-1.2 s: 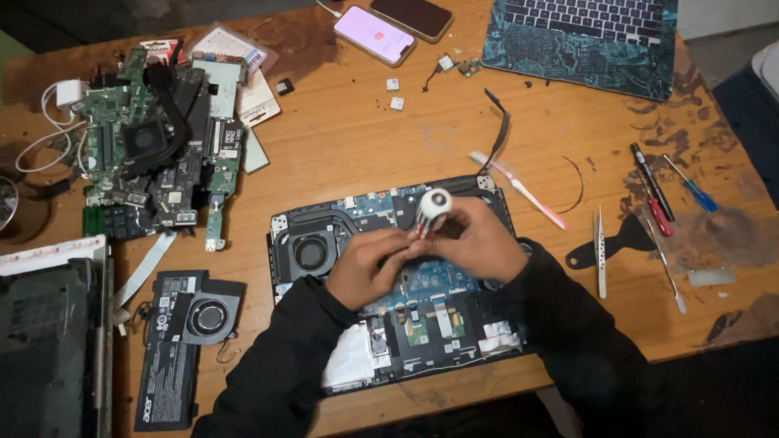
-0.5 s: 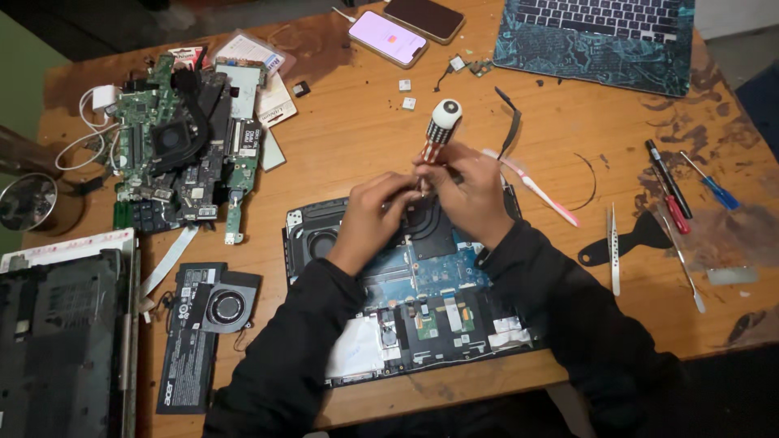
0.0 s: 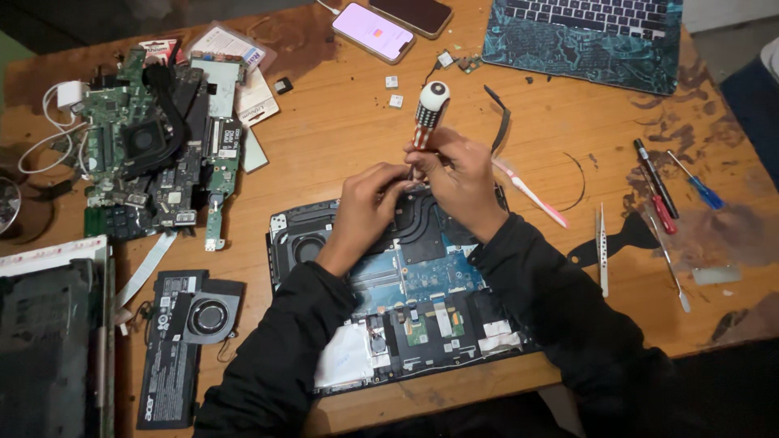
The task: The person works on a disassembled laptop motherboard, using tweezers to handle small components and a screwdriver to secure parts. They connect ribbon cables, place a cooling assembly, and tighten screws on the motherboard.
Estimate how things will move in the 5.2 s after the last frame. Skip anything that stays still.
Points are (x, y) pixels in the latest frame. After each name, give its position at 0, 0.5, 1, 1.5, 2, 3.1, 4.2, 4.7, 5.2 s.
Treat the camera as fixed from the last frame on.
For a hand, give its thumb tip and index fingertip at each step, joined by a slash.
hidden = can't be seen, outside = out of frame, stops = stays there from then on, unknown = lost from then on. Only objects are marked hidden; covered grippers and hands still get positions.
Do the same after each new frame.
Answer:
screwdriver with white-capped handle: (427, 117) (432, 121) (414, 148) (397, 122) (427, 127) (388, 140) (398, 135) (398, 139) (429, 212)
left hand: (407, 184)/(408, 170) (404, 184)/(407, 168) (403, 185)/(399, 175) (399, 181)/(405, 176) (406, 183)/(402, 171) (388, 183)/(395, 177) (391, 179)/(389, 169) (390, 179)/(390, 174) (396, 276)/(393, 267)
right hand: (413, 153)/(413, 150) (413, 157)/(411, 151) (404, 178)/(408, 173) (407, 165)/(401, 157) (406, 164)/(413, 160) (388, 173)/(390, 166) (386, 170)/(396, 163) (387, 171)/(391, 164) (416, 240)/(422, 236)

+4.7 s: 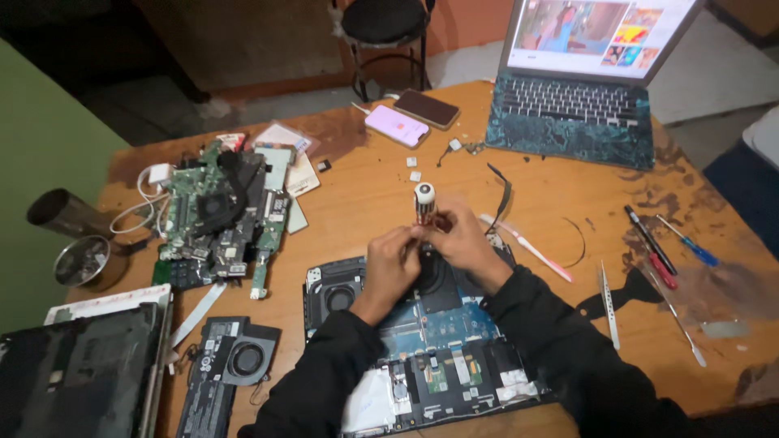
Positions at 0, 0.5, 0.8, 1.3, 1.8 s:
screwdriver with white-capped handle: (425, 204) (452, 270) (519, 297) (683, 232) (702, 240)
left hand: (418, 237)/(418, 233) (422, 329)/(419, 320) (369, 346)/(362, 330) (266, 280)/(257, 269) (322, 310)/(291, 279)
right hand: (415, 231)/(419, 225) (440, 295)/(445, 292) (538, 320)/(541, 319) (684, 261)/(692, 266) (708, 282)/(715, 286)

